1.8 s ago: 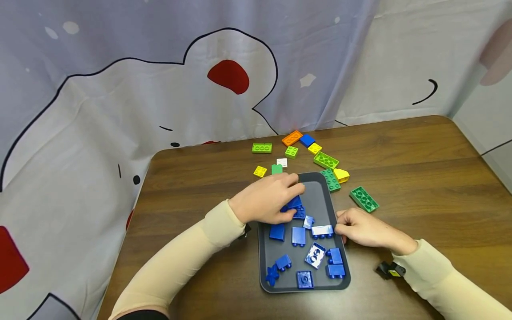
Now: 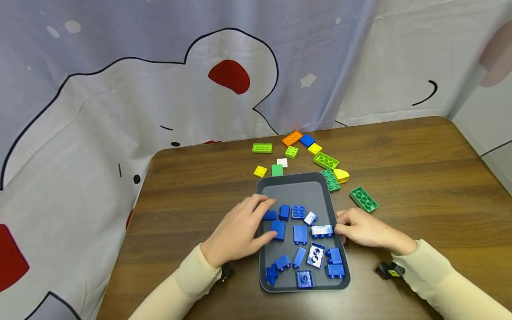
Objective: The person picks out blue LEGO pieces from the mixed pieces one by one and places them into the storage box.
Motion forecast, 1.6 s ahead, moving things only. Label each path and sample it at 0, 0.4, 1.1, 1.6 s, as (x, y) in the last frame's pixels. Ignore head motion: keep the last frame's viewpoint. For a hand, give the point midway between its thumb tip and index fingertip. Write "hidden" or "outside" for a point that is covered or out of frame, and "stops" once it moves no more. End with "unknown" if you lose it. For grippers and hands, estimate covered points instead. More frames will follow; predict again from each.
left hand: (273, 215) (258, 209) (257, 217) (258, 218)
right hand: (336, 233) (334, 232) (318, 170) (308, 141)

